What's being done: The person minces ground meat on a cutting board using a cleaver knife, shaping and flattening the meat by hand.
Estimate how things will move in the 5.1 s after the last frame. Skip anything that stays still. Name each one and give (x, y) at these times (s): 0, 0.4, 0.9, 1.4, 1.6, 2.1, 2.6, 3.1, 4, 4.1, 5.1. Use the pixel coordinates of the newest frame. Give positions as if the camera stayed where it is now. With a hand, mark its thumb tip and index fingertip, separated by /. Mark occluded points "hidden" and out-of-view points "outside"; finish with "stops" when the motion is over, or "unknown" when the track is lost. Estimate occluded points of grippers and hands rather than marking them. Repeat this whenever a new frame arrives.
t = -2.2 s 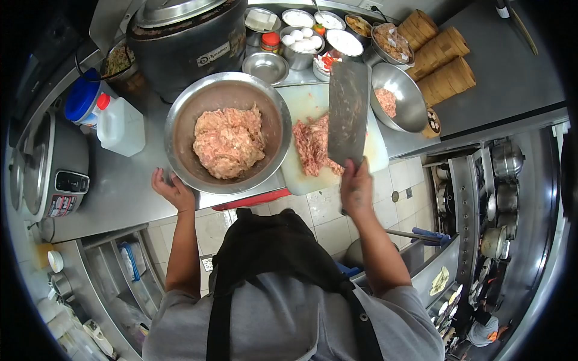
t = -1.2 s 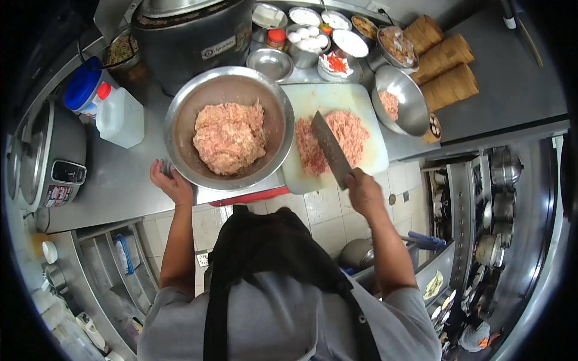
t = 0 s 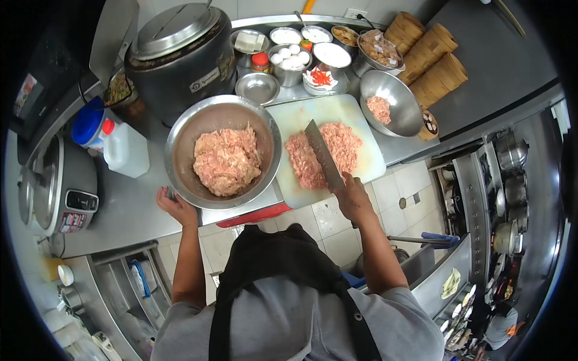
steel cleaver knife: (326, 160) (330, 161) (326, 158) (355, 173) (341, 170) (336, 160) (335, 158) (340, 139) (368, 132) (340, 170) (352, 161)
left hand: (176, 192)/(166, 189) (179, 191)/(167, 189) (178, 192)/(165, 188) (180, 191)/(168, 187) (180, 190)/(168, 188) (177, 192)/(168, 189) (173, 193)/(166, 189) (174, 192)/(167, 189) (174, 193)/(166, 188) (173, 193)/(166, 189) (298, 204)/(300, 183)
right hand: (337, 191)/(345, 176) (337, 199)/(347, 180) (338, 187)/(342, 187) (362, 206)/(366, 207) (361, 196)/(364, 200) (351, 189)/(353, 191) (351, 176)/(355, 176) (358, 165)/(362, 168) (371, 174)/(374, 174) (352, 191)/(357, 190) (353, 186)/(355, 184)

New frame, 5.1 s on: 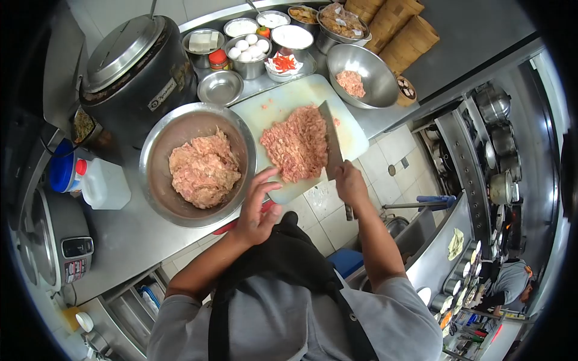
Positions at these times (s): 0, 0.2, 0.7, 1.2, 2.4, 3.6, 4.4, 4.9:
steel cleaver knife: (332, 144) (306, 145) (330, 125) (361, 128) (320, 119) (360, 123) (376, 80) (354, 99)
portion of pink minced meat: (297, 143) (290, 145) (311, 135) (315, 136) (303, 132) (310, 119) (313, 123) (306, 128)
left hand: (282, 208)/(280, 184) (286, 193)/(280, 172) (321, 155)/(305, 131) (316, 136)/(289, 122) (297, 139)/(271, 141) (301, 111)/(291, 110) (303, 133)/(289, 113) (289, 155)/(278, 134)
right hand: (338, 170)/(339, 168) (319, 183)/(319, 179) (351, 157)/(357, 161) (382, 148)/(385, 154) (331, 133)/(330, 133) (378, 141)/(381, 145) (388, 117)/(388, 120) (364, 133)/(367, 134)

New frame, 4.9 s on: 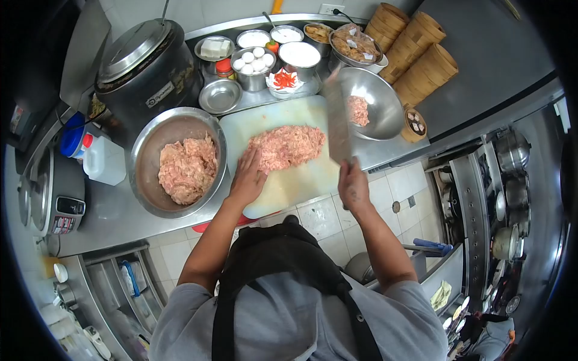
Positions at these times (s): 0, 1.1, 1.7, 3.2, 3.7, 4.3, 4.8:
steel cleaver knife: (339, 125) (340, 137) (351, 148) (333, 135) (318, 159) (337, 123) (324, 173)
left hand: (266, 172)/(258, 150) (264, 178)/(255, 156) (263, 178)/(253, 156) stops
right hand: (343, 163)/(348, 164) (348, 172)/(355, 170) (363, 179)/(366, 179) (336, 169)/(341, 170) (335, 174)/(340, 178) (346, 162)/(350, 164) (338, 193)/(344, 194)

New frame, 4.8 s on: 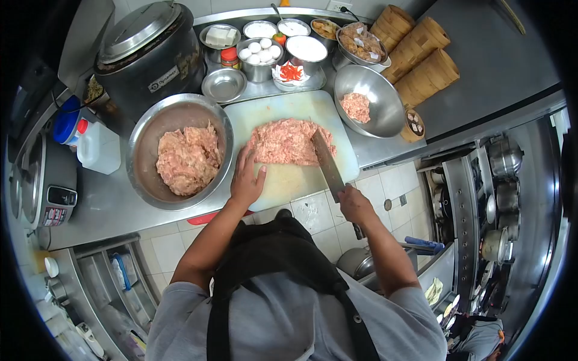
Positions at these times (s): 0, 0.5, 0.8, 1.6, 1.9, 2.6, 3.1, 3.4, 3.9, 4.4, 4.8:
steel cleaver knife: (329, 168) (325, 154) (321, 164) (311, 147) (339, 101) (352, 102) (355, 97) (313, 129) (327, 104) (328, 142) (343, 149)
left hand: (264, 169)/(257, 151) (260, 170)/(252, 154) (260, 169)/(253, 153) (261, 167)/(254, 153) (261, 167)/(255, 152) (260, 166)/(254, 152) (256, 167)/(253, 154) (254, 193)/(254, 184) (244, 207)/(241, 194) (265, 196)/(260, 177) (263, 194)/(254, 177)
right hand: (343, 188)/(347, 189) (347, 177)/(350, 182) (336, 184)/(342, 186) (330, 161)/(332, 160) (343, 145)/(346, 145) (358, 145)/(360, 147) (347, 147)/(351, 151) (336, 161)/(341, 165) (334, 148)/(338, 150) (346, 172)/(352, 177) (356, 171)/(355, 175)

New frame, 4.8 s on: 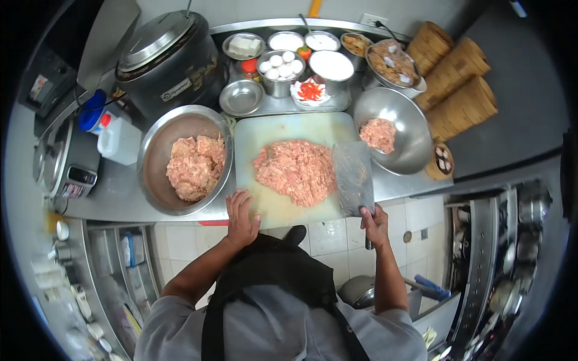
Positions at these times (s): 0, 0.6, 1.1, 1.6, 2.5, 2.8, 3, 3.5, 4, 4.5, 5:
steel cleaver knife: (354, 181) (346, 175) (317, 179) (311, 151) (284, 171) (291, 131) (279, 175) (279, 144) (292, 149) (292, 183) (302, 159)
left hand: (258, 216)/(251, 198) (258, 207)/(250, 194) (252, 212)/(250, 201) (247, 211)/(248, 201) (243, 208)/(242, 201) stops
right hand: (362, 208)/(362, 211) (356, 200)/(354, 206) (333, 218)/(337, 219) (302, 194)/(310, 197) (292, 201)/(301, 199) (289, 181)/(299, 173) (290, 198)/(299, 201) (289, 181)/(299, 179) (295, 188)/(305, 191) (303, 207)/(311, 207) (313, 191)/(321, 198)

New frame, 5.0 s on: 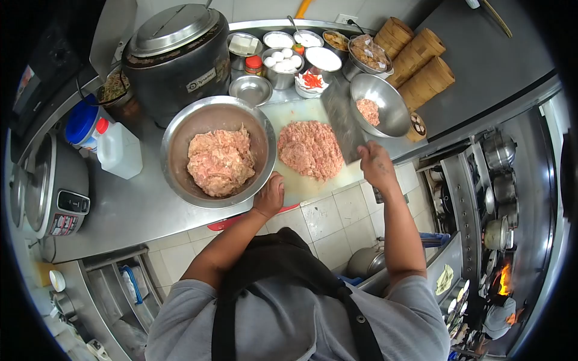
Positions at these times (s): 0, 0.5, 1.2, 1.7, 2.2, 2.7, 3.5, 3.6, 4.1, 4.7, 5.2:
steel cleaver knife: (344, 126) (367, 119) (324, 172) (325, 155) (324, 157) (305, 186) (317, 168) (334, 142) (325, 154) (328, 138) (332, 138)
right hand: (360, 148)/(363, 154) (370, 157)/(369, 163) (342, 191)/(347, 191) (343, 188)/(347, 191) (330, 194)/(334, 192) (321, 207)/(327, 206) (336, 191)/(340, 194) (342, 178)/(345, 178) (334, 187)/(340, 186) (344, 164)/(348, 169) (336, 169)/(344, 168)

